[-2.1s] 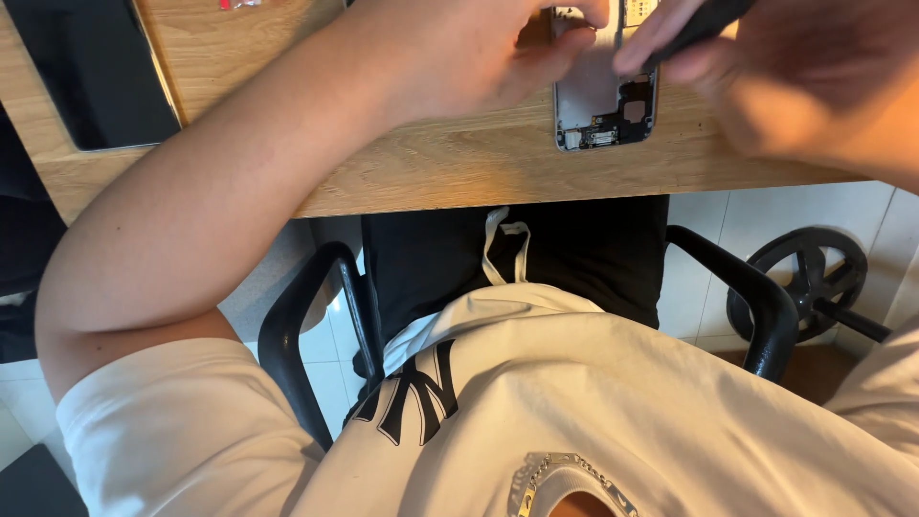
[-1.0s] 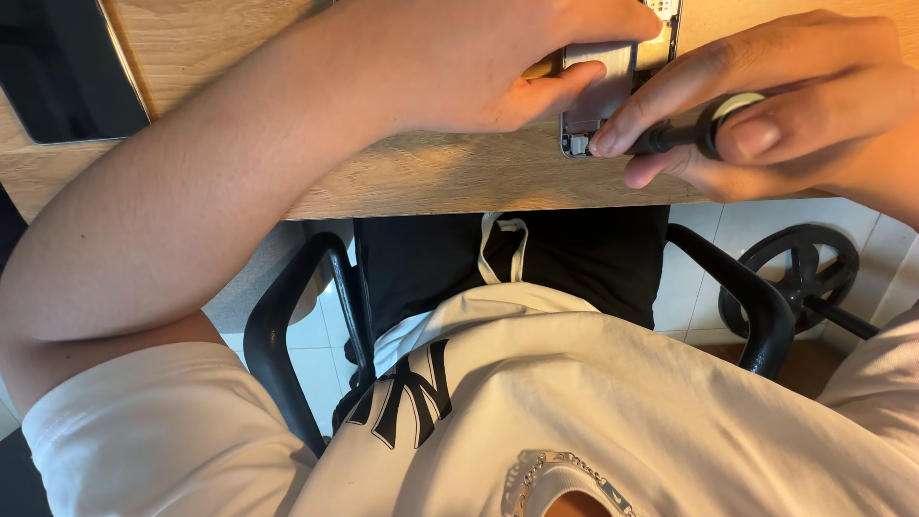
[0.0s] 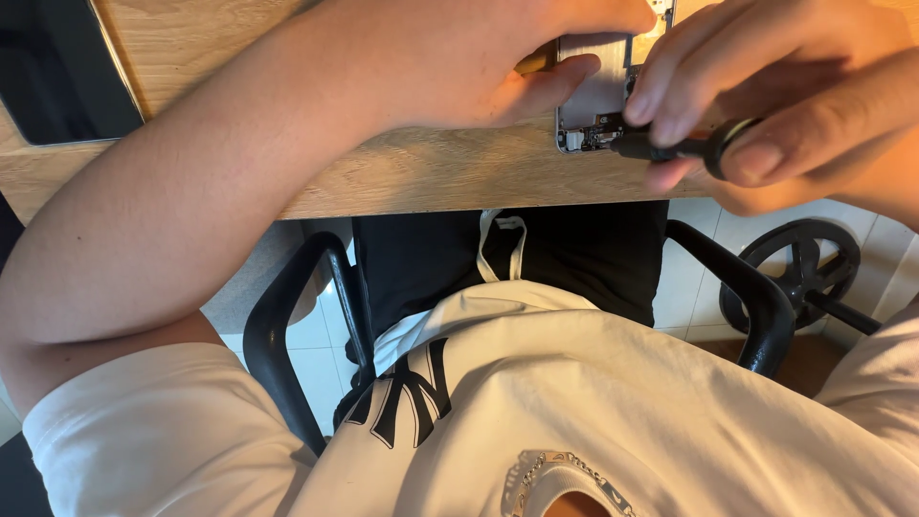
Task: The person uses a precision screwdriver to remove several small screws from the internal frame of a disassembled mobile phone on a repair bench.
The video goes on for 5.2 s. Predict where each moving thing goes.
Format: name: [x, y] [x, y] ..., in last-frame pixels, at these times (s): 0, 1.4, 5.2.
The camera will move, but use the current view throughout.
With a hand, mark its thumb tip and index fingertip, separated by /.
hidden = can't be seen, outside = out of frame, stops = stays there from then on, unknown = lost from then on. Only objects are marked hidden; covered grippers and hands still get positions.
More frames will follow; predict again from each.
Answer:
black precision screwdriver: [675, 146] [747, 14] [692, 107]
left hand: [598, 65]/[646, 22] [587, 47]/[589, 55] [578, 48]/[626, 14]
right hand: [662, 184]/[747, 159] [709, 53]/[685, 51] [751, 90]/[630, 132]

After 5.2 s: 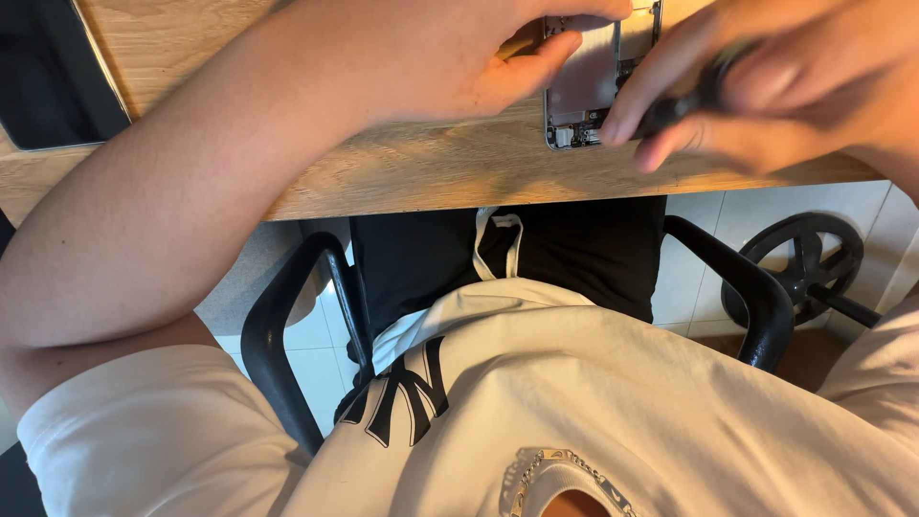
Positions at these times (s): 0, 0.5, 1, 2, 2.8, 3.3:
black precision screwdriver: [684, 103] [671, 102] [654, 101] [645, 148] [654, 125] [649, 130]
left hand: [568, 45]/[617, 10] [610, 69]/[602, 59] [593, 42]/[611, 26] [605, 53]/[615, 48] [598, 56]/[608, 59] [588, 43]/[619, 42]

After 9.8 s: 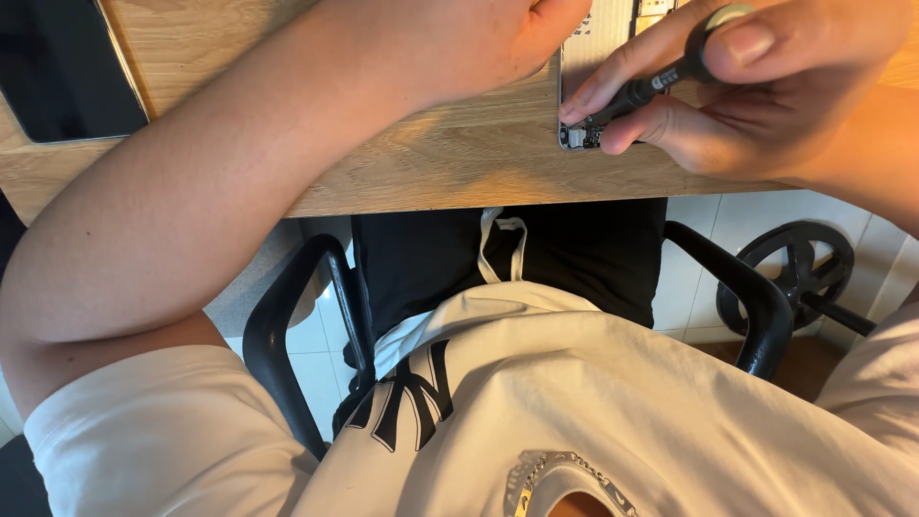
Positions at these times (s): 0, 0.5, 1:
black precision screwdriver: [656, 83] [649, 138] [642, 130]
right hand: [612, 126]/[721, 36] [666, 174]/[627, 128] [627, 174]/[680, 133]

